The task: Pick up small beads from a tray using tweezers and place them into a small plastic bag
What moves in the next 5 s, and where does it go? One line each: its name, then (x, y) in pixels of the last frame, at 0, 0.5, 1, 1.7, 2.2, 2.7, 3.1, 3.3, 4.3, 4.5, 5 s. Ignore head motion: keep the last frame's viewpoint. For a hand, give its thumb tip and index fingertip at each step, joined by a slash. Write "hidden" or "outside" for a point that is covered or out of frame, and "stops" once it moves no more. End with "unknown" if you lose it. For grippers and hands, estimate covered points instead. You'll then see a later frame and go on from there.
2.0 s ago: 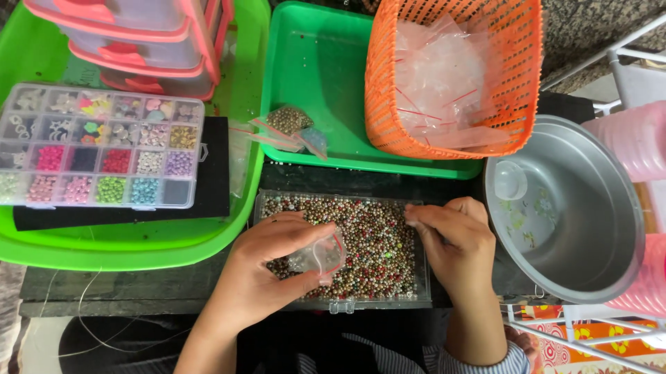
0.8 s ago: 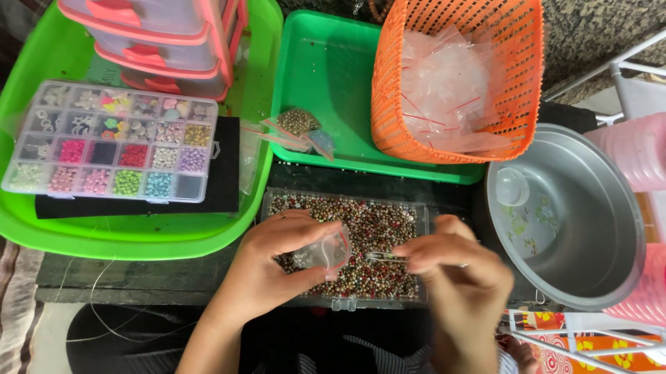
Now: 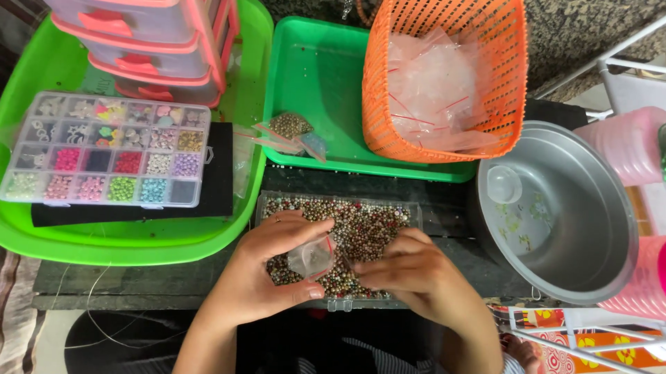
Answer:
metal tweezers: (362, 272) (376, 233) (399, 224) (436, 226) (415, 221) (428, 219) (410, 230) (409, 230) (398, 236) (368, 237) (406, 234)
left hand: (329, 286)/(334, 225) (321, 288)/(324, 228) (322, 283)/(326, 238) (323, 275)/(326, 227) stops
right hand: (380, 289)/(359, 283) (382, 244)/(372, 231) (401, 229)/(397, 225) (423, 227)/(420, 223) (413, 225)/(409, 223) (416, 223)/(409, 218) (401, 235)/(395, 228) (401, 236)/(396, 231) (393, 238)/(390, 237) (363, 238)/(363, 241) (406, 240)/(401, 237)

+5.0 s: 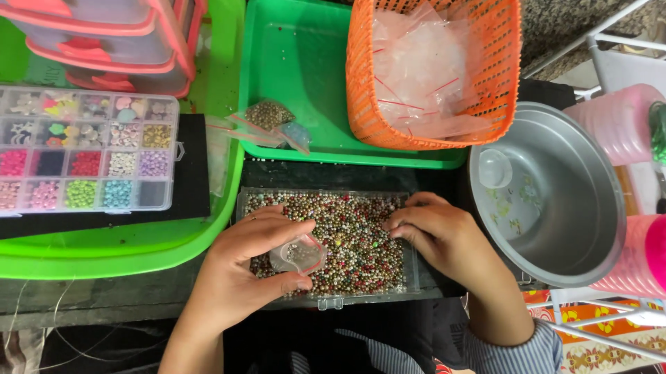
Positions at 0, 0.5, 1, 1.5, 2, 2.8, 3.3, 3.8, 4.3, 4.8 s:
metal tweezers: (395, 226) (400, 226) (415, 213) (390, 211) (399, 215) (383, 246) (402, 249) (387, 249) (419, 232) (406, 241)
right hand: (396, 234)/(390, 229) (404, 225)/(397, 224) (412, 219)/(407, 220) (388, 211)/(384, 208) (397, 217)/(394, 216) (386, 249)/(383, 254) (401, 255)/(395, 249) (390, 253)/(383, 256) (418, 234)/(413, 231) (411, 242)/(406, 246)

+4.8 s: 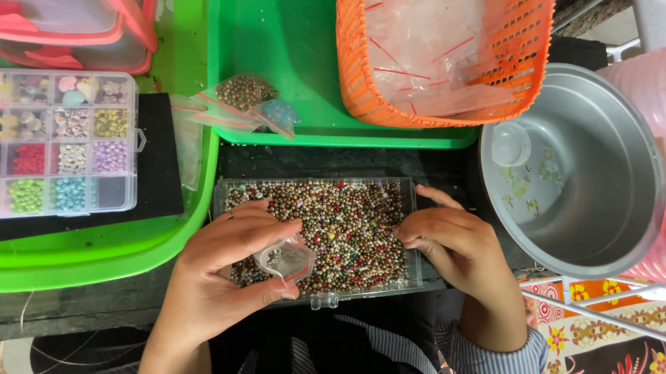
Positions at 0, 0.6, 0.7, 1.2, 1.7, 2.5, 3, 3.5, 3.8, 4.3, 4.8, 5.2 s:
small clear zip bag: (285, 259) (284, 260) (284, 262) (275, 269) (283, 262) (287, 258) (287, 266) (285, 266) (285, 269) (281, 278) (285, 270) (286, 265)
metal tweezers: (408, 238) (428, 244) (425, 252) (398, 256) (370, 234) (403, 279) (402, 277) (400, 270) (413, 270) (363, 293) (399, 287) (374, 249)
left hand: (302, 289)/(298, 227) (304, 292)/(297, 227) (305, 292)/(297, 231) (304, 296)/(294, 238) (308, 286)/(299, 230) (304, 285)/(296, 225) (308, 290)/(305, 236) (306, 288)/(303, 236) (308, 296)/(304, 239) (310, 303)/(304, 250) (309, 293)/(303, 242) (308, 287)/(303, 237)
right hand: (414, 240)/(407, 243) (433, 249)/(420, 248) (438, 256)/(428, 259) (411, 261)/(411, 258) (368, 239)/(370, 236) (398, 292)/(398, 291) (395, 286)/(396, 286) (394, 289)/(398, 288) (400, 288)/(401, 283) (336, 309)/(341, 290) (386, 306)/(389, 295) (358, 263)/(367, 253)

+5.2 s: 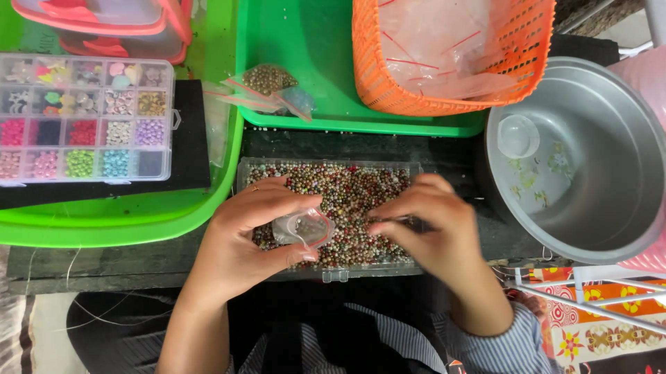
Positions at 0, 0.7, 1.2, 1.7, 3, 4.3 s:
small clear zip bag: (303, 228) (302, 226) (287, 225) (225, 219) (212, 250) (218, 255)
metal tweezers: (383, 219) (352, 243) (369, 245) (302, 241) (293, 238) (303, 244)
left hand: (322, 249)/(319, 202) (320, 248)/(314, 198) (306, 247)/(297, 195) (224, 250)/(240, 195) (236, 276)/(229, 217) (238, 286)/(237, 223)
right hand: (368, 232)/(376, 223) (331, 263)/(349, 257) (366, 254)/(370, 252) (300, 244)/(320, 243) (298, 238)/(292, 226) (325, 247)/(322, 235)

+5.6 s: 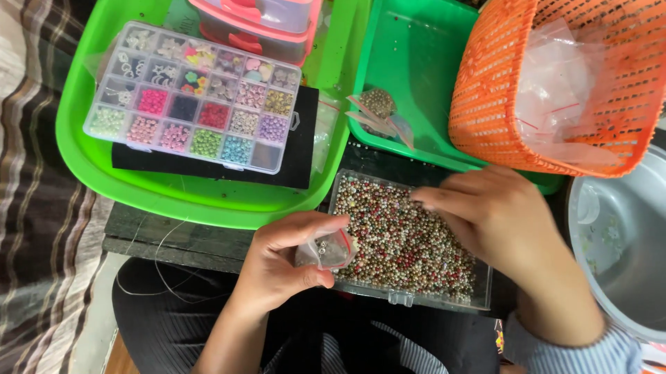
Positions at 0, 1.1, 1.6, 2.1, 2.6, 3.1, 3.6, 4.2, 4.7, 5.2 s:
small clear zip bag: (326, 250) (318, 247) stops
metal tweezers: (421, 206) (391, 193) (360, 220) (353, 238) (373, 247) (360, 241) (362, 200) (440, 252) (378, 226) (388, 243)
left hand: (327, 283)/(342, 223) (320, 278)/(334, 222) (308, 274)/(327, 220) (316, 274)/(333, 220) stops
right hand: (430, 205)/(414, 198) (397, 193)/(385, 187) (382, 207)/(366, 208) (373, 234)/(357, 228) (384, 222)/(368, 239) (365, 246)/(352, 251) (371, 197)/(351, 206) (458, 246)/(441, 243) (387, 223)/(392, 226) (413, 232)/(390, 228)

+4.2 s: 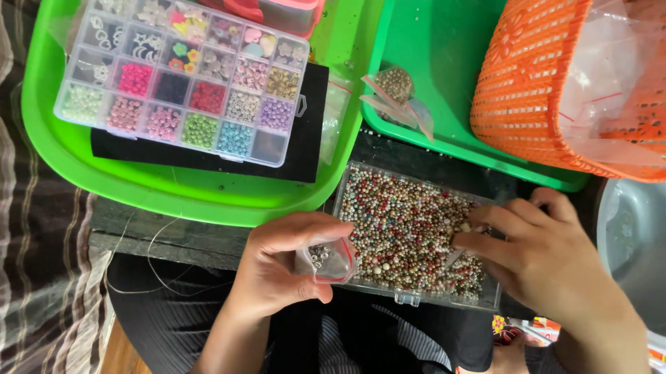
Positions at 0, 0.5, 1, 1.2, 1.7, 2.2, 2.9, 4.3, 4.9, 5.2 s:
metal tweezers: (456, 255) (391, 226) (401, 245) (439, 264) (420, 269) (432, 264) (446, 210) (472, 227) (490, 271) (473, 259)
left hand: (326, 298)/(349, 230) (328, 294)/(345, 228) (329, 295)/(344, 226) (329, 294)/(345, 228) (331, 294)/(344, 225) (332, 292)/(346, 226) (332, 294)/(348, 228) (342, 291)/(352, 224) stops
right hand: (475, 249)/(458, 245) (401, 224)/(407, 227) (429, 234)/(403, 228) (462, 258)/(435, 248) (422, 275)/(420, 268) (436, 275)/(429, 267) (459, 226)/(452, 203) (488, 240)/(479, 223) (508, 281)/(484, 264) (482, 269)/(465, 261)

